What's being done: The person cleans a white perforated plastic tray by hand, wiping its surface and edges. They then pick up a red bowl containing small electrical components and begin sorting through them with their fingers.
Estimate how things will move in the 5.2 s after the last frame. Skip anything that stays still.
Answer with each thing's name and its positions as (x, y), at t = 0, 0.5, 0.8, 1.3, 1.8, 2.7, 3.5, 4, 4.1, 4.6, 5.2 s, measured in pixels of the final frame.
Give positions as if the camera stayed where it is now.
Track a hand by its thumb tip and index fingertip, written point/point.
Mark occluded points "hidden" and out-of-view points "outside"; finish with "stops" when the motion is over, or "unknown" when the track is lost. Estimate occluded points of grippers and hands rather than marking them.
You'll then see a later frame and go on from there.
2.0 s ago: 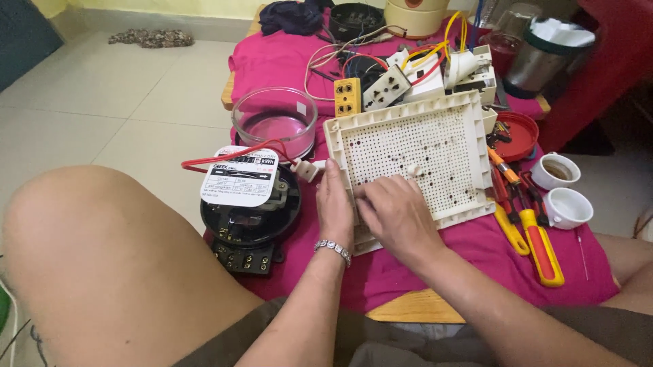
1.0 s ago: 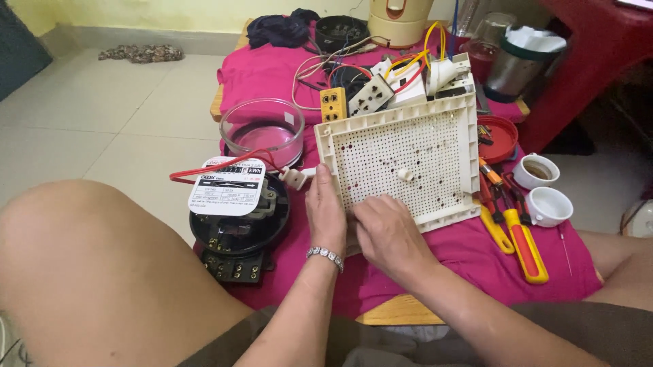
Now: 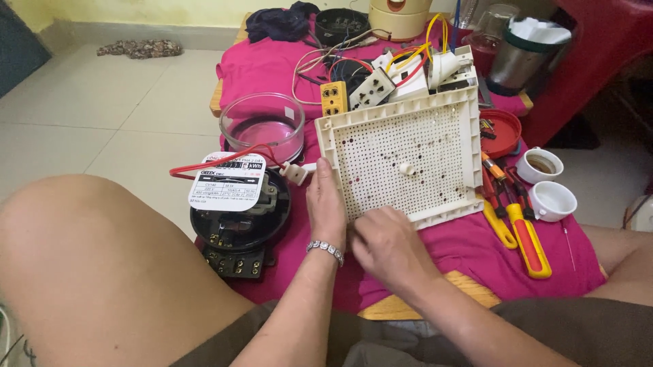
white perforated plastic tray: (401, 166) (400, 165) (401, 166) (403, 168) (400, 166) (398, 167) (396, 167) (401, 170) (402, 170) (411, 152) (379, 113)
left hand: (321, 160)/(331, 159) (318, 158)/(327, 158) (319, 158)/(326, 159) (324, 160)/(332, 159) (321, 162)/(333, 161) (320, 162)/(331, 161) (343, 164)/(338, 160) (337, 161)/(335, 159) (337, 162)/(338, 160) (333, 148)/(319, 134) (379, 182)/(369, 180)
right hand: (353, 236)/(361, 237) (371, 225)/(372, 219) (369, 222)/(364, 213) (375, 215)/(370, 208) (417, 203)/(417, 195) (429, 181)/(433, 178) (396, 207)/(397, 200) (459, 181)/(456, 172) (460, 182)/(457, 172) (471, 170)/(465, 162) (414, 188)/(413, 181)

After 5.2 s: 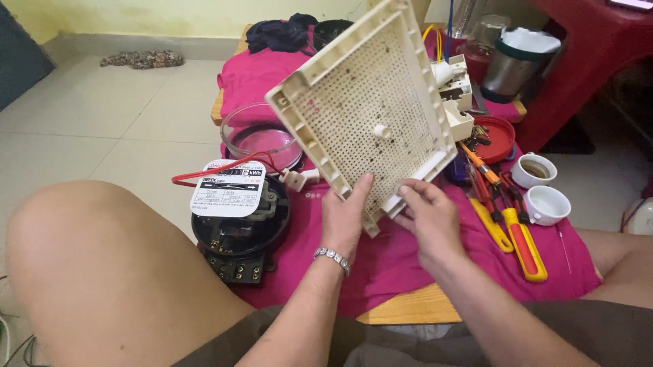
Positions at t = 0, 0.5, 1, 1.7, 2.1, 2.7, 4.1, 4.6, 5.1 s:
white perforated plastic tray: (367, 117) (388, 138) (387, 139) (393, 139) (397, 138) (395, 138) (387, 138) stops
left hand: (369, 185)/(360, 182) (366, 184)/(357, 202) stops
right hand: (403, 189)/(402, 183) (432, 193)/(436, 187) (402, 207)/(401, 202) (431, 188)/(437, 185) (401, 209)/(401, 206) (374, 225)/(375, 222) (396, 173)/(400, 171) (402, 187)/(409, 185) (404, 201)/(408, 198)

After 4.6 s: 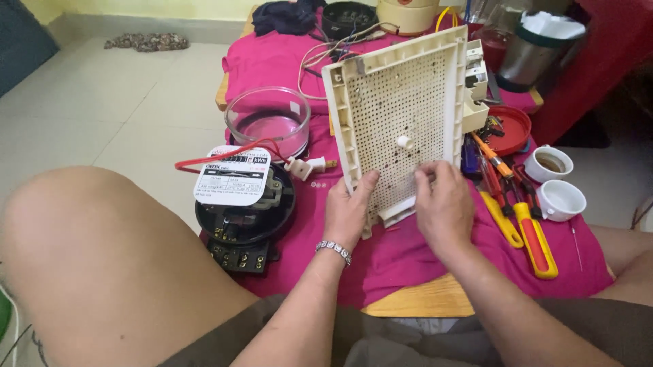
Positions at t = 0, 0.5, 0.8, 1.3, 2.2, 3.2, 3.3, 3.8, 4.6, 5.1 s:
white perforated plastic tray: (399, 129) (403, 127) (403, 127) (401, 129) (386, 137) stops
left hand: (376, 174)/(367, 196) (380, 173)/(369, 197) (382, 175)/(370, 199) (376, 175)/(373, 192) (351, 170)/(362, 188) (355, 173)/(364, 187) (353, 171)/(364, 188) (355, 170)/(361, 178) stops
right hand: (416, 179)/(423, 176) (417, 193)/(421, 190) (409, 199)/(413, 194) (396, 190)/(397, 187) (399, 200)/(401, 197) (393, 210)/(395, 205) (397, 208)/(400, 203) (398, 193)/(396, 187) (378, 214)/(375, 207) (378, 216)/(376, 208)

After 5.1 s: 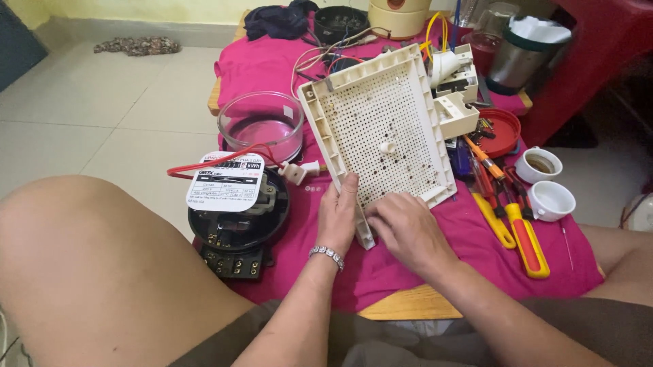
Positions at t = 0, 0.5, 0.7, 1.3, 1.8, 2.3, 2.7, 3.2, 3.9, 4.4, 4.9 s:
white perforated plastic tray: (379, 144) (377, 144) (380, 144) (391, 136) (405, 133) (411, 134) (411, 134) (407, 133) (411, 134) (385, 148) (388, 153)
left hand: (353, 179)/(356, 181) (351, 179)/(357, 183) (354, 178)/(360, 185) (364, 174)/(363, 184) (371, 174)/(368, 185) (372, 178)/(366, 189) (371, 178)/(365, 196) (370, 175)/(367, 195) (374, 178)/(369, 191) (328, 163)/(347, 171) (328, 164)/(343, 176)
right hand: (372, 222)/(370, 214) (371, 221)/(368, 215) (372, 209)/(369, 203) (447, 189)/(449, 186) (436, 194)/(439, 188) (443, 199)/(442, 195) (442, 195)/(440, 192) (447, 195)/(449, 192) (395, 216)/(396, 214) (420, 196)/(418, 191) (417, 210)/(412, 200)

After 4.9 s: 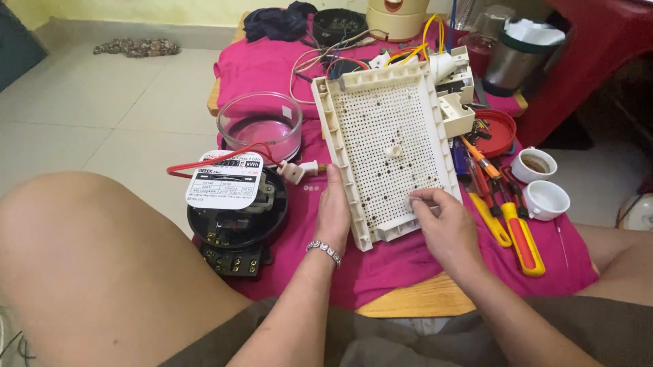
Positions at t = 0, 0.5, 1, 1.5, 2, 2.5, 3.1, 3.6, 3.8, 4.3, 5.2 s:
left hand: (329, 164)/(343, 176) (344, 169)/(359, 175) (347, 168)/(360, 174) (351, 167)/(361, 170) stops
right hand: (416, 210)/(411, 200) (372, 229)/(366, 220) (369, 230)/(374, 226) (368, 227)/(377, 229) (373, 226)/(377, 230) (370, 223)/(377, 229) (369, 221)/(375, 227) (371, 231)/(376, 227) (369, 235)/(379, 235) (370, 231)/(377, 227) (371, 228)/(363, 218)

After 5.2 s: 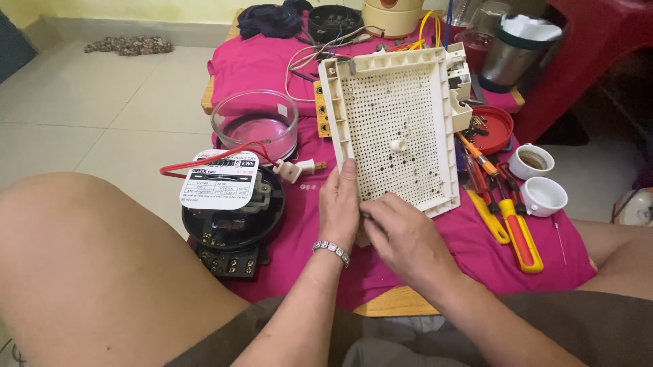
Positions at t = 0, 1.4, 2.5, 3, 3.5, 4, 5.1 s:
white perforated plastic tray: (391, 141) (387, 144) (395, 142) (403, 132) (417, 107) (397, 154) (408, 168)
left hand: (349, 164)/(356, 165) (347, 162)/(357, 168) (353, 164)/(365, 171) (339, 166)/(364, 167) (397, 214)/(394, 196) (321, 147)/(328, 139) (334, 152)/(341, 167)
right hand: (367, 223)/(359, 213) (372, 211)/(364, 196) (362, 213)/(372, 215) (368, 188)/(376, 192) (380, 166)/(378, 163) (420, 163)/(427, 151) (447, 128)/(450, 121)

